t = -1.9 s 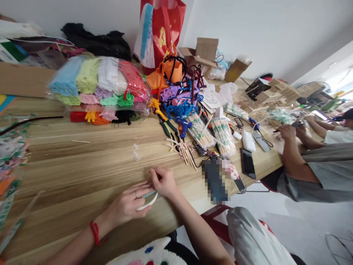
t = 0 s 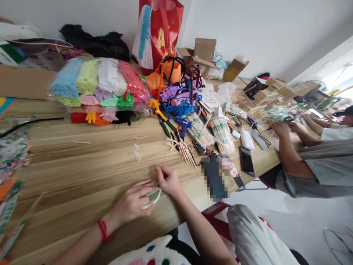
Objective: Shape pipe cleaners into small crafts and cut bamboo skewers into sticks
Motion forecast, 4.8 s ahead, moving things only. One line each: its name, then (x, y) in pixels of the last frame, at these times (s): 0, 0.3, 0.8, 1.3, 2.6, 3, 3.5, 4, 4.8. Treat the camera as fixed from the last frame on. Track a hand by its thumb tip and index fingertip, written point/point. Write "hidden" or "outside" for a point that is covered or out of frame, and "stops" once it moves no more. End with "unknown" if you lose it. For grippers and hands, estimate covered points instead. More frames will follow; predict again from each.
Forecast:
white-handled scissors: (158, 190) (158, 190) (159, 175) (162, 184) (155, 192) (150, 195) (164, 195) (162, 189) (155, 185)
left hand: (154, 195)/(148, 201) (154, 193)/(149, 198) (155, 189)/(152, 193) (148, 179)/(153, 188) (152, 196)/(156, 189) (148, 200)/(151, 194) (162, 218)/(164, 213) unknown
right hand: (158, 164)/(155, 170) (158, 163)/(155, 168) (159, 157)/(156, 161) (182, 190)/(178, 187) (158, 198)/(153, 187) (155, 189)/(148, 195) (162, 193)/(161, 204) (151, 195)/(150, 195) (158, 191)/(157, 197)

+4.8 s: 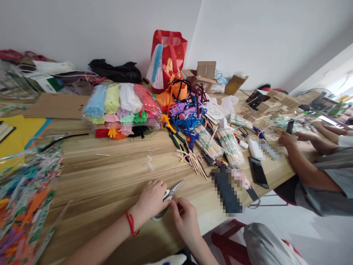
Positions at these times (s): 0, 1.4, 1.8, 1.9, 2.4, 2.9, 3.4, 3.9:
white-handled scissors: (169, 197) (194, 191) (198, 186) (199, 185) (203, 186) (189, 203) (179, 203) (173, 199)
left hand: (172, 198)/(165, 194) (230, 223)/(229, 191) (224, 204)/(226, 197) (215, 204)/(216, 203) (184, 204)/(184, 210) (197, 239)/(190, 200) (172, 204)/(174, 193) (162, 196)/(163, 192)
right hand: (173, 203)/(172, 209) (215, 209)/(205, 199) unknown

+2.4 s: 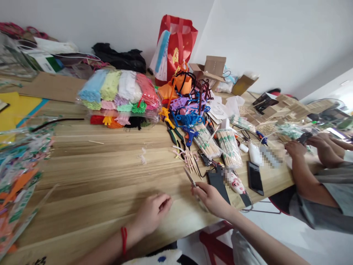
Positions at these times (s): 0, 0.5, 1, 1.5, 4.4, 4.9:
white-handled scissors: (194, 185) (177, 202) (167, 201) (162, 196) hidden hidden
left hand: (172, 202)/(172, 208) (181, 240)/(179, 199) (159, 201)/(163, 190) (150, 191)/(153, 187) (173, 239)/(179, 205) (182, 214)/(186, 199)
right hand: (193, 190)/(191, 193) (179, 195)/(175, 197) (171, 194)/(164, 204) (165, 174)/(166, 181) unknown

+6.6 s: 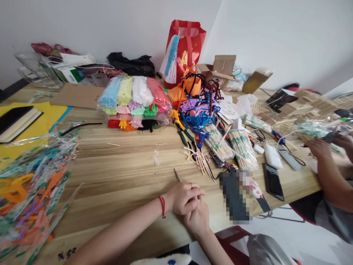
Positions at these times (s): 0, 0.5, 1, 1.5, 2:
white-handled scissors: (181, 181) (170, 184) (172, 186) (181, 179) (189, 186)
left hand: (198, 206)/(207, 199) (192, 209)/(198, 205) (194, 217)/(204, 208) (207, 208)/(212, 202) (215, 223)/(218, 209)
right hand: (187, 206)/(186, 193) (179, 208)/(173, 202) (179, 215)/(174, 204) (189, 206)/(185, 197) (196, 215)/(191, 207)

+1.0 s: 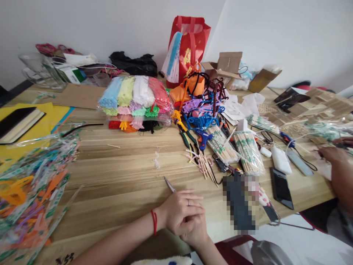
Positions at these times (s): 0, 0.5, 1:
white-handled scissors: (174, 191) (183, 183) (191, 190)
left hand: (196, 226)/(206, 216) (209, 218)/(215, 210) (218, 233)/(222, 217)
right hand: (180, 221)/(176, 210) (190, 212)/(187, 202) (198, 221)/(193, 213)

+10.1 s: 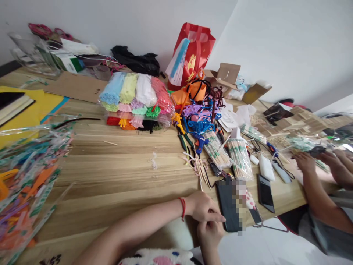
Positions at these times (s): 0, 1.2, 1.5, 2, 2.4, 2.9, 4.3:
white-handled scissors: (202, 190) (195, 195) (179, 191) (175, 190) (194, 184) (187, 181) (168, 176)
left hand: (222, 222)/(219, 221) (208, 218)/(215, 219) (196, 206)/(199, 217) (189, 200)/(192, 212) (202, 195)/(205, 206) (196, 190)/(200, 202) (178, 182)/(182, 192)
right hand: (205, 215)/(205, 208) (194, 211)/(191, 205) (184, 208)/(177, 207) (178, 202)/(171, 203) (194, 196)/(187, 195) (189, 191)/(183, 191) (171, 186)/(165, 186)

